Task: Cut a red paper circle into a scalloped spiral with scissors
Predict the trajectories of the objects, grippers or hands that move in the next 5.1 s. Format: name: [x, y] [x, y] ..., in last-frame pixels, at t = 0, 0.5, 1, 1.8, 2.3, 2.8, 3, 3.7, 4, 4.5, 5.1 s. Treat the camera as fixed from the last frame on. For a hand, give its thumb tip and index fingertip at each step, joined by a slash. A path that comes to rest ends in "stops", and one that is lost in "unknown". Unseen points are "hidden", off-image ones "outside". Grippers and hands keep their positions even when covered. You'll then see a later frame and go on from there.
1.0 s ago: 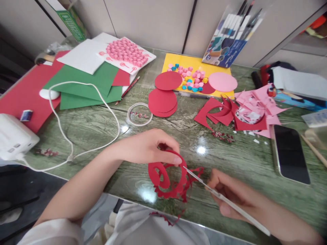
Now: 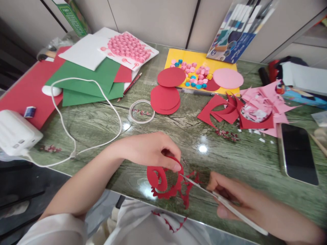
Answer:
red paper spiral: [165, 178] [189, 161] [196, 161] [198, 163] [199, 163] [194, 161] [189, 161] [174, 165] [169, 171] [165, 177] [166, 176]
white-handled scissors: [219, 198] [233, 186] [231, 186] [227, 183] [226, 182] [228, 184] [230, 185] [226, 191] [222, 195] [220, 199] [220, 196]
left hand: [184, 169]/[175, 174] [200, 147]/[189, 154] [201, 144]/[190, 154] [202, 147]/[191, 159] [201, 145]/[194, 155] [199, 144]/[190, 153] [196, 144]/[188, 152] [189, 153]/[178, 159] [184, 162]/[178, 169] [180, 170]/[174, 176] [180, 168]/[174, 175]
right hand: [212, 207]/[217, 203] [240, 190]/[209, 176] [237, 192]/[210, 182] [224, 185]/[211, 180] [223, 184]/[214, 182] [226, 187]/[219, 186] [226, 188]/[219, 185] [221, 199]/[221, 195] [214, 209]/[220, 200] [212, 210]/[221, 205] [212, 210]/[219, 201]

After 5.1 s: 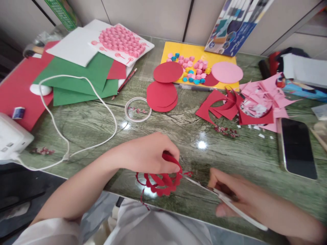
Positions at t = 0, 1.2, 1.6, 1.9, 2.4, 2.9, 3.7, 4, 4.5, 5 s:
red paper spiral: [163, 177] [194, 166] [193, 168] [194, 169] [196, 170] [197, 168] [189, 167] [180, 169] [168, 177] [161, 185]
white-handled scissors: [219, 195] hidden [221, 188] [223, 189] [223, 187] [227, 187] [229, 189] [227, 192] [221, 198] [218, 204]
left hand: [178, 168]/[171, 175] [199, 148]/[190, 160] [198, 149]/[188, 161] [198, 151]/[188, 163] [200, 151]/[188, 164] [199, 150]/[189, 159] [195, 147]/[186, 155] [191, 151]/[182, 158] [183, 162]/[176, 171] [179, 175]/[171, 180]

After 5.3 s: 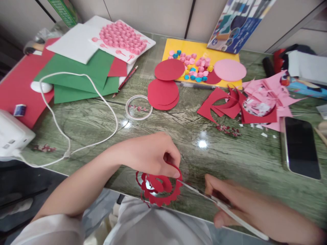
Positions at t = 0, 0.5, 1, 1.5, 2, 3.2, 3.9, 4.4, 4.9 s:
red paper spiral: [161, 184] [188, 165] [194, 168] [196, 171] [199, 170] [187, 168] [181, 163] [175, 164] [168, 172]
white-handled scissors: [219, 203] [234, 187] [233, 190] [227, 188] [225, 186] [225, 189] [226, 188] [224, 191] [220, 196]
left hand: [180, 175]/[171, 179] [199, 149]/[190, 155] [202, 149]/[194, 157] [203, 149]/[194, 159] [204, 150]/[194, 159] [198, 149]/[191, 153] [194, 145]/[192, 144] [191, 149]/[194, 149] [189, 161]/[187, 162]
right hand: [213, 218]/[217, 207] [241, 200]/[218, 187] [247, 205]/[213, 183] [223, 194]/[203, 179] [220, 191]/[208, 181] [220, 195]/[213, 185] [219, 196]/[216, 186] [211, 200]/[217, 192] [209, 204]/[216, 199]

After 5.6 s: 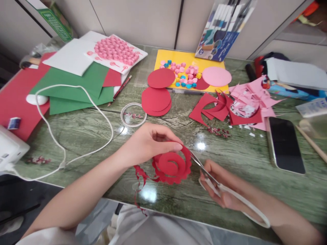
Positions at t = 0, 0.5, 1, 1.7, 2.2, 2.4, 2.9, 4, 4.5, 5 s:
red paper spiral: [172, 164] [188, 168] [191, 170] [186, 169] [187, 167] [188, 166] [193, 165] [185, 162] [188, 158] [179, 158]
white-handled scissors: [222, 188] [222, 186] [221, 185] [218, 183] [214, 181] [212, 180] [214, 181] [221, 178] [223, 176] [222, 180]
left hand: [184, 149]/[182, 148] [192, 149]/[185, 149] [193, 153]/[180, 154] [193, 155]/[180, 151] [192, 150]/[179, 151] [192, 146]/[180, 150] [190, 146]/[181, 151] [188, 144]/[187, 142] [191, 148]/[190, 137] [187, 143]/[190, 138]
right hand: [220, 201]/[209, 187] [222, 199]/[202, 182] [221, 195]/[204, 182] [210, 189]/[211, 185] [202, 187]/[204, 180] [200, 183]/[191, 161] [199, 180]/[194, 167] [216, 179]/[207, 175] [216, 177]/[210, 176] [216, 184]/[209, 178]

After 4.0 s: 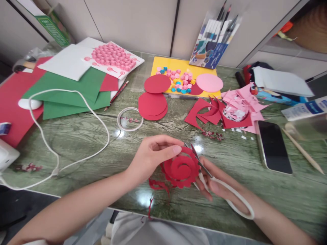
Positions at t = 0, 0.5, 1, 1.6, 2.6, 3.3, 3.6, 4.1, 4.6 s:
red paper spiral: [181, 166] [184, 161] [175, 162] [174, 164] [177, 160] [176, 160] [176, 163] [174, 161] [175, 166]
left hand: [183, 148]/[183, 146] [186, 152]/[185, 141] [182, 147]/[185, 142] [185, 151]/[181, 148] [174, 150]/[186, 144] [180, 148]/[182, 147] [175, 153]/[181, 152] [184, 148]/[175, 153] [186, 153]/[174, 157]
right hand: [210, 182]/[202, 178] [210, 179]/[205, 179] [210, 186]/[204, 181] [209, 192]/[205, 182] [212, 187]/[206, 181] [205, 185]/[204, 179] [204, 186]/[202, 179] [204, 188]/[203, 180] [203, 191]/[199, 183]

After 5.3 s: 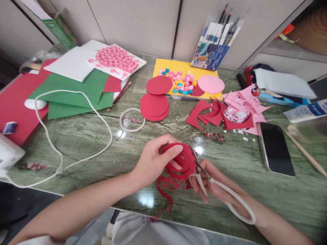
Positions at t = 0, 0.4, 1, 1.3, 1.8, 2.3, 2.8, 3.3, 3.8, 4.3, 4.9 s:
red paper spiral: [180, 161] [179, 160] [179, 160] [181, 161] [184, 163] [183, 163] [182, 161] [180, 159] [177, 159] [171, 161] [162, 173]
white-handled scissors: [213, 182] [210, 182] [208, 179] [208, 178] [209, 180] [208, 180] [209, 180] [210, 179] [210, 180] [211, 184] [210, 191]
left hand: [185, 146]/[179, 154] [185, 148]/[179, 155] [183, 145]/[185, 155] [184, 146]/[187, 158] [184, 147]/[189, 167] [185, 148]/[188, 168] [185, 147]/[189, 156] [184, 144]/[184, 152] [184, 145]/[181, 153] [182, 150]/[178, 160] [175, 166]/[170, 173]
right hand: [213, 186]/[198, 179] [209, 183]/[202, 182] [205, 181]/[199, 178] [206, 180]/[200, 179] [210, 182]/[197, 178] [206, 179]/[203, 181] [206, 179]/[203, 180] [207, 180]/[204, 180] [206, 181]/[204, 183] [205, 186]/[205, 186] [202, 196]/[207, 194]

